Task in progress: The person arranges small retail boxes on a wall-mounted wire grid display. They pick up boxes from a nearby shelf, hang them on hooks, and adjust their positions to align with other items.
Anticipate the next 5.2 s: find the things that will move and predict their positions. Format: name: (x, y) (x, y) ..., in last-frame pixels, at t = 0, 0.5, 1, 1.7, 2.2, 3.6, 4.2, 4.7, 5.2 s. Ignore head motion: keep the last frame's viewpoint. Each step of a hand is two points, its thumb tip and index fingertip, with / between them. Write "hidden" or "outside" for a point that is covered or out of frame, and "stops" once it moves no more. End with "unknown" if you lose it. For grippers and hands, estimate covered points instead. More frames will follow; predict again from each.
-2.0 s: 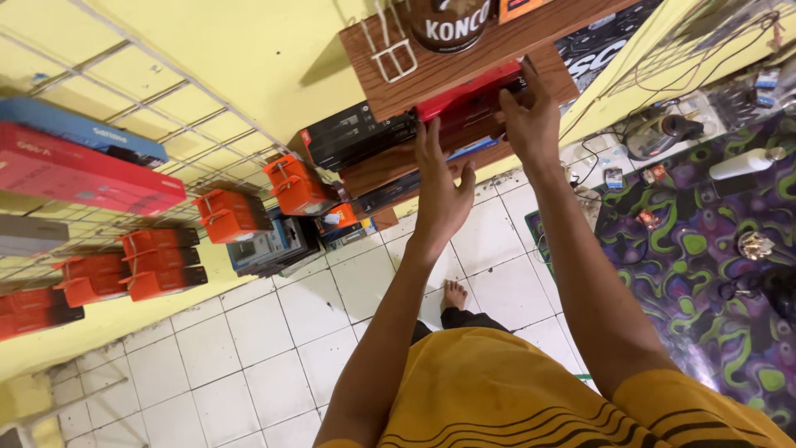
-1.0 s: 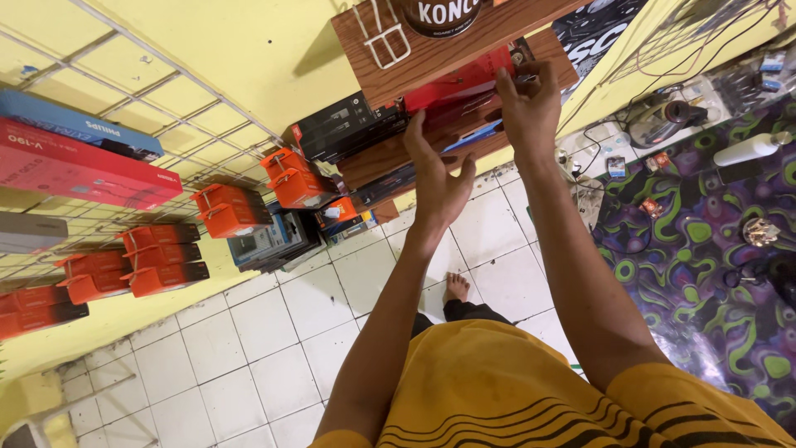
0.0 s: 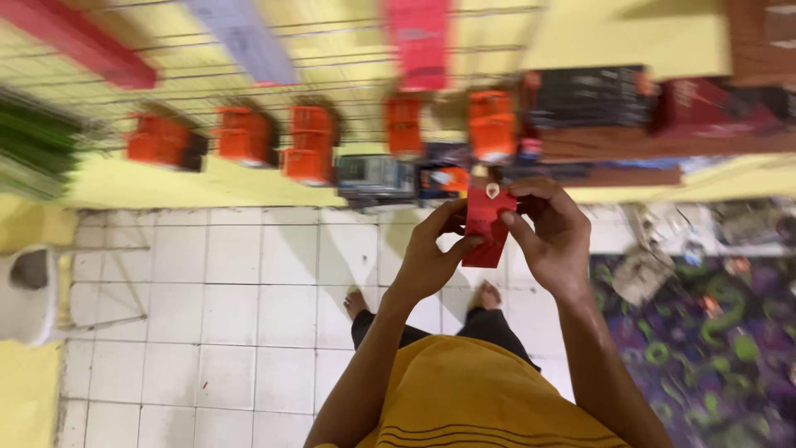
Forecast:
red cable box: (488, 224) (161, 154) (67, 63) (91, 47) stops
black cable box: (587, 92) (587, 92) (587, 92) (587, 92) (587, 92) (558, 143) (211, 168) outside outside
left hand: (483, 240)/(476, 201) (184, 165)/(131, 103) (121, 79)/(45, 10) (304, 195)/(303, 183) (520, 204)/(523, 168) (477, 195)/(469, 158) (208, 188)/(183, 146) (31, 149)/outside outside
right hand: (505, 216)/(516, 189) (231, 181)/(231, 131) (138, 91)/(137, 36) (388, 193)/(396, 177) (594, 211)/(609, 194) (566, 155)/(626, 112) (234, 181)/(233, 118) (20, 136)/outside outside

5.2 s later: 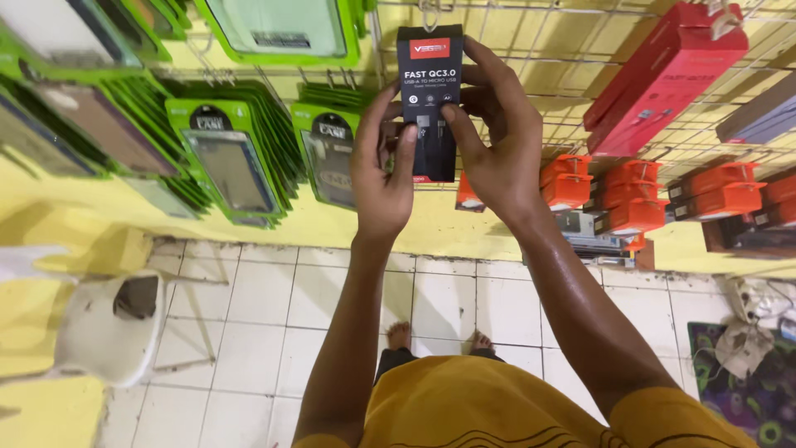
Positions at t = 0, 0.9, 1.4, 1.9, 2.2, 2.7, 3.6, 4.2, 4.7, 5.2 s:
black cable box: (430, 102) (458, 62) stops
black cable box: outside outside outside outside outside outside outside (698, 291) (507, 314) (394, 209)
left hand: (413, 132)/(395, 88) (441, 94)/(431, 43) (456, 152)/(441, 109) (633, 285)/(640, 273) (751, 310)/(759, 286) outside outside (677, 308)/(642, 275) (495, 318)/(474, 290) (399, 230)/(372, 195)
right hand: (448, 111)/(472, 43) (478, 79)/(509, 12) (504, 159)/(528, 117) (699, 296)/(706, 281) outside outside outside (694, 272)/(703, 241) (516, 306)/(520, 253) (415, 223)/(417, 168)

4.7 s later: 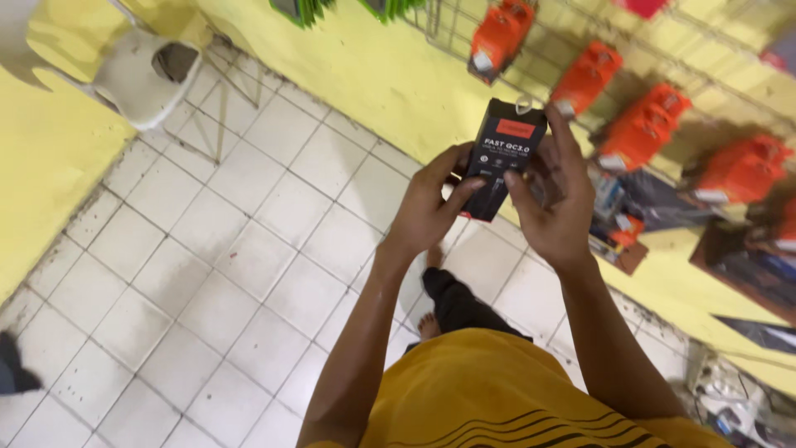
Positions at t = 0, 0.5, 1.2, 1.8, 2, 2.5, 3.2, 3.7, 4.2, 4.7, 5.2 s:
black cable box: (500, 159) (463, 5) outside outside stops
black cable box: outside outside outside outside outside outside outside outside outside outside (557, 85)
left hand: (483, 181)/(480, 145) (444, 42)/outside outside outside (589, 58)/outside (738, 289)/(768, 270) outside outside outside (689, 258)/(700, 239) (508, 140)/(514, 126)
right hand: (511, 172)/(551, 110) (465, 43)/outside outside (616, 112)/(647, 91) (634, 198)/(663, 185) (726, 341)/(754, 335) outside outside outside (762, 260)/outside (530, 148)/(585, 87)

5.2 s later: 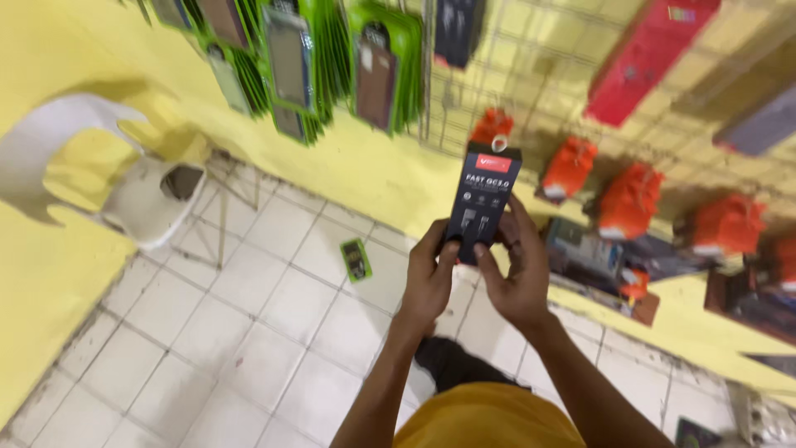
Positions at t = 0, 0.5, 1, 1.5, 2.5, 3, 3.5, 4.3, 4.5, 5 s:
black cable box: (481, 203) (503, 24) outside outside outside hidden hidden hidden hidden hidden
left hand: (458, 239)/(462, 224) (474, 86)/(461, 18) outside outside outside (610, 175)/(632, 162) (751, 352)/(761, 351) outside outside outside
right hand: (478, 246)/(511, 192) (486, 98)/(536, 25) outside outside outside (642, 188)/(675, 161) outside outside outside outside

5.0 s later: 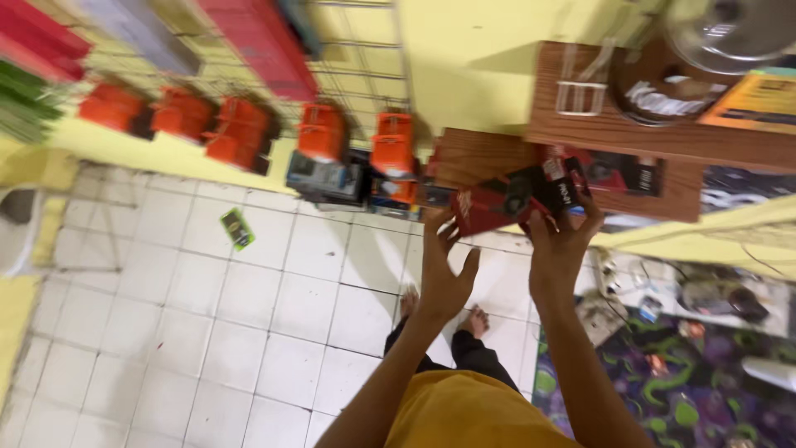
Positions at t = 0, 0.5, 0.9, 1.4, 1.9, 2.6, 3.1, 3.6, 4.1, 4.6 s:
red and black earphone box: (517, 199) (278, 257) (152, 259) outside outside outside outside outside outside hidden
left hand: (477, 248)/(453, 208) (286, 282)/(276, 256) (183, 274)/(175, 248) outside outside outside outside outside outside (339, 185)/(355, 166)
right hand: (532, 213)/(576, 189) (312, 248)/(317, 195) (198, 249)/(188, 191) outside unknown

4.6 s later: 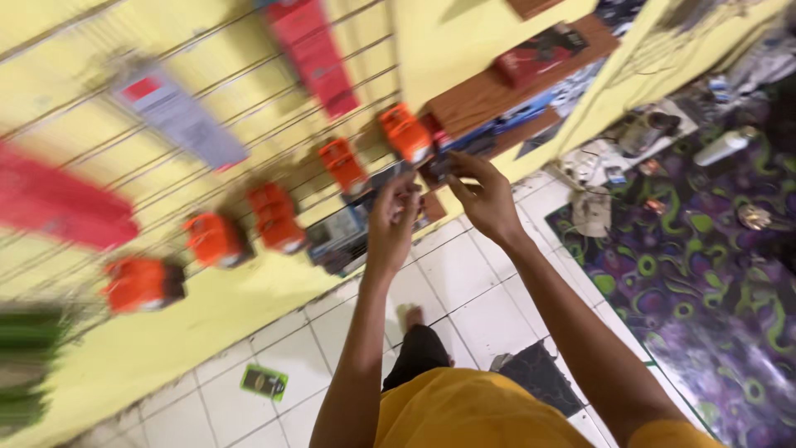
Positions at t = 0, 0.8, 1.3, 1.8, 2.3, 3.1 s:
red and black earphone box: (541, 53) (509, 81) (477, 120) (369, 309) (262, 300) outside
left hand: (416, 191)/(414, 172) (515, 101)/(487, 68) (481, 184)/(452, 174) (363, 328)/(346, 320) (259, 341)/(221, 332) outside
right hand: (448, 177)/(447, 148) (538, 88)/(554, 58) (491, 128)/(505, 78) (380, 304)/(341, 268) (272, 303)/(238, 264) outside

